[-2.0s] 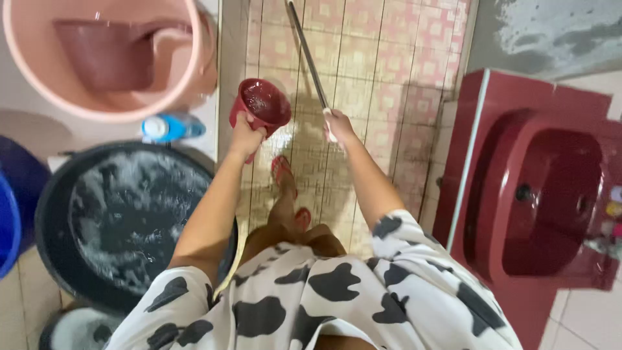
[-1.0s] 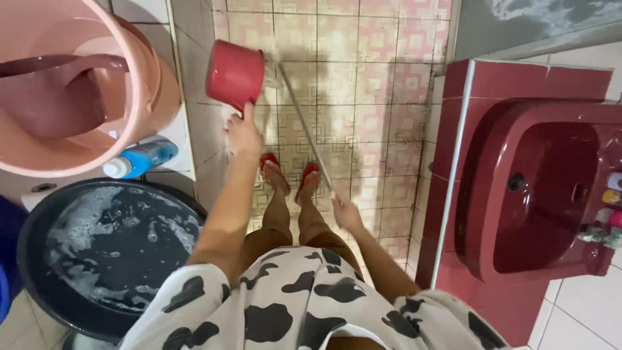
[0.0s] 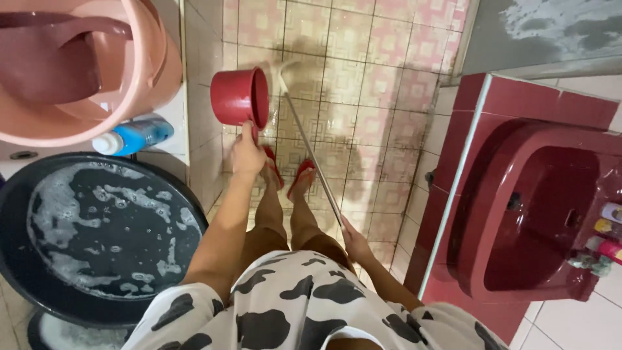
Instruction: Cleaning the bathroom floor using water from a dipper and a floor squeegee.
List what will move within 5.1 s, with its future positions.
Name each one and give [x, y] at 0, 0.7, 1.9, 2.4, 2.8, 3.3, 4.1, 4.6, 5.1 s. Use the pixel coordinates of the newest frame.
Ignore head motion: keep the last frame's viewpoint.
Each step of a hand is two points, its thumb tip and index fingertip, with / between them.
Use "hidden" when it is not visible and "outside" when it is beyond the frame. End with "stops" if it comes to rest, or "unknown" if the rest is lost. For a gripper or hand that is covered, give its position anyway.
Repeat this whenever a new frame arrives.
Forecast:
red plastic dipper: [240, 97] [240, 104] [277, 116] [320, 88] [296, 48] [293, 5] [293, 118] [120, 239] [166, 244]
long-handled floor squeegee: [311, 153] [278, 24] [360, 16] [347, 160] [366, 58] outside [348, 148] [320, 152] [324, 169]
left hand: [257, 145]/[250, 122] [260, 148]/[248, 125] [283, 153]/[276, 133] [318, 130]/[317, 107] [312, 91]/[298, 71] [297, 47]/[290, 24] [299, 156]/[291, 135] [177, 264]/[144, 263] [180, 268]/[179, 269]
right hand: [344, 230]/[342, 215] [291, 90]/[293, 72] [357, 65]/[359, 50] [356, 240]/[358, 228] [366, 141]/[369, 128] outside [359, 215]/[362, 203] [323, 195]/[322, 198] [327, 218]/[326, 225]

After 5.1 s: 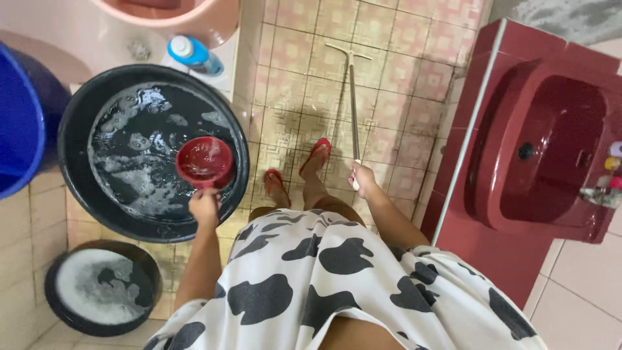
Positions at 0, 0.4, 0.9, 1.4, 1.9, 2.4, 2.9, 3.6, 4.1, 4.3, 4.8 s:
red plastic dipper: [205, 163] [252, 116] [317, 34] outside [320, 5] [347, 13] outside outside outside [408, 9] [393, 25]
long-handled floor squeegee: [353, 112] [377, 89] [383, 54] outside outside outside outside [399, 66] outside outside [413, 82]
left hand: [214, 188]/[213, 191] [248, 157]/[251, 158] [324, 61]/[319, 57] outside [321, 35]/[312, 29] [338, 39]/[333, 34] [346, 29]/[339, 25] [380, 26]/[373, 21] [399, 28]/[392, 23] [394, 36]/[391, 30] [382, 48]/[378, 42]
right hand: [353, 162]/[351, 168] [371, 148]/[369, 152] [380, 118]/[377, 127] [399, 52]/[402, 57] outside [398, 59]/[402, 52] outside [396, 129]/[398, 123] [454, 4]/[460, 2] [459, 6]/[462, 3] [389, 136]/[392, 135]

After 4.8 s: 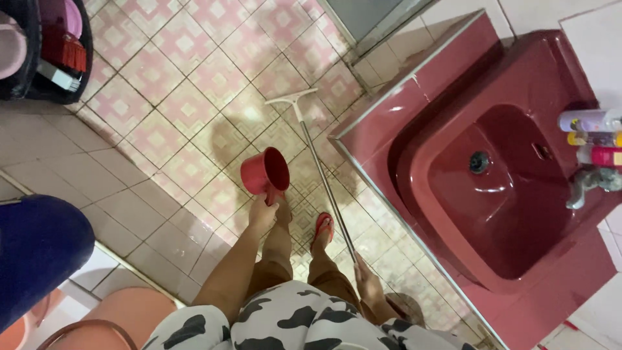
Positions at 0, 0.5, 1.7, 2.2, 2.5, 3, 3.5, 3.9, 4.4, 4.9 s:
red plastic dipper: [264, 172] [270, 186] [238, 210] [240, 212] [253, 217] [238, 229] [231, 242] [244, 263] [253, 282] [250, 294]
long-handled floor squeegee: [326, 185] [301, 79] [220, 126] [246, 162] [309, 219] [194, 174] [206, 188] [309, 248] [194, 223] [240, 268]
left hand: [277, 203]/[270, 195] [282, 218]/[274, 211] [260, 234]/[251, 231] [263, 237]/[254, 233] [275, 240]/[266, 237] [263, 248]/[253, 243] [265, 260]/[260, 259] [276, 277]/[271, 277] [286, 295]/[278, 293] [284, 306]/[279, 305]
right hand: [354, 265]/[356, 250] [319, 139]/[319, 129] [266, 171]/[260, 157] [313, 216]/[305, 207] [371, 284]/[367, 267] [270, 210]/[257, 200] [283, 218]/[268, 211] [386, 292]/[377, 277] [235, 240]/[224, 224] [327, 313]/[317, 301]

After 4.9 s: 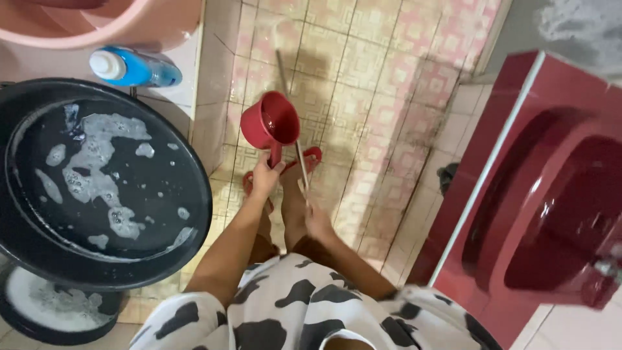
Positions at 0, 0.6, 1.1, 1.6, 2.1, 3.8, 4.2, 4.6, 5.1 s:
red plastic dipper: [269, 122] [266, 130] [274, 136] [318, 164] [296, 166] [298, 181] [119, 190] [139, 191] [250, 159]
long-handled floor squeegee: [289, 92] [327, 75] [333, 90] [329, 225] [388, 115] [345, 225] [315, 238] [302, 228] [323, 238]
left hand: [284, 163]/[276, 158] [278, 173]/[271, 168] [278, 180]/[271, 175] [307, 202]/[300, 187] [292, 203]/[289, 198] [286, 227]/[280, 222] [161, 235]/[145, 230] [145, 226]/[139, 226] [233, 214]/[227, 209]
right hand: [309, 205]/[308, 191] [339, 145]/[343, 131] [337, 161]/[342, 146] [325, 303]/[331, 289] [380, 145]/[384, 135] [327, 301]/[336, 287] [292, 310]/[300, 299] [282, 305]/[291, 293] [308, 323]/[315, 310]

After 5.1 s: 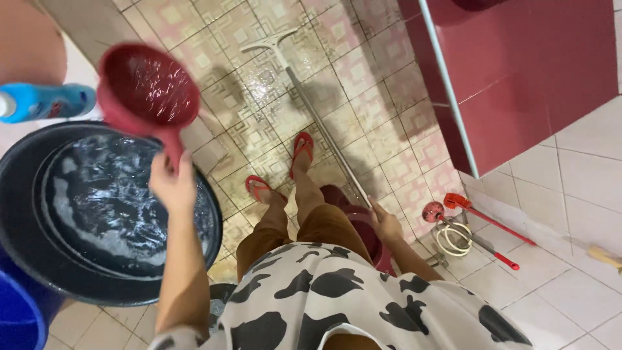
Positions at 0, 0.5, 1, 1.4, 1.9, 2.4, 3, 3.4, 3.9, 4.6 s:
red plastic dipper: [148, 91] [277, 5] [286, 24] [199, 54] [252, 109] [278, 94] [269, 118] [279, 125] [259, 130] [290, 120]
long-handled floor squeegee: [324, 131] [318, 139] [314, 114] [290, 34] outside [375, 116] [377, 58] [380, 159] [311, 10] [363, 172]
left hand: [187, 153]/[180, 154] [298, 32]/[284, 27] [277, 79]/[273, 71] [236, 93]/[234, 95] [272, 142]/[271, 146] [294, 137]/[289, 138] [285, 157]/[281, 158] [290, 160]/[284, 160] [277, 166]/[272, 167] [300, 159]/[292, 158]
right hand: [370, 211]/[369, 197] [378, 222]/[377, 208] [349, 170]/[346, 161] [334, 104]/[328, 93] [352, 38]/[352, 31] [393, 191]/[395, 180] [386, 116]/[388, 106] [396, 227]/[399, 216] [326, 48]/[322, 30] [392, 250]/[394, 234]

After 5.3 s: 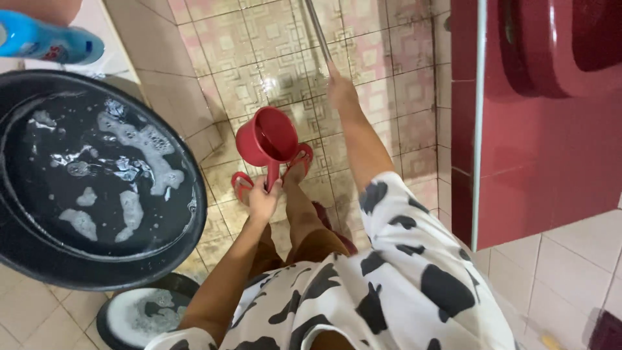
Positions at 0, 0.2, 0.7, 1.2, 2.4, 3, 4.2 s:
red plastic dipper: [267, 138] [270, 141] [289, 140] [180, 143] [153, 164] [224, 140] [146, 162]
long-handled floor squeegee: [317, 27] [325, 86] [351, 180] [257, 72] [251, 114] [327, 219] [328, 207]
left hand: [279, 180]/[275, 180] [282, 180]/[276, 181] [292, 184]/[284, 179] [222, 210]/[215, 205] [161, 230]/[149, 219] [201, 207]/[196, 198] [185, 199]/[168, 195]
right hand: [332, 82]/[329, 63] [351, 172]/[351, 153] [376, 269]/[378, 252] [284, 123]/[281, 111] [283, 178]/[283, 163] [352, 292]/[355, 276] [343, 288]/[346, 272]

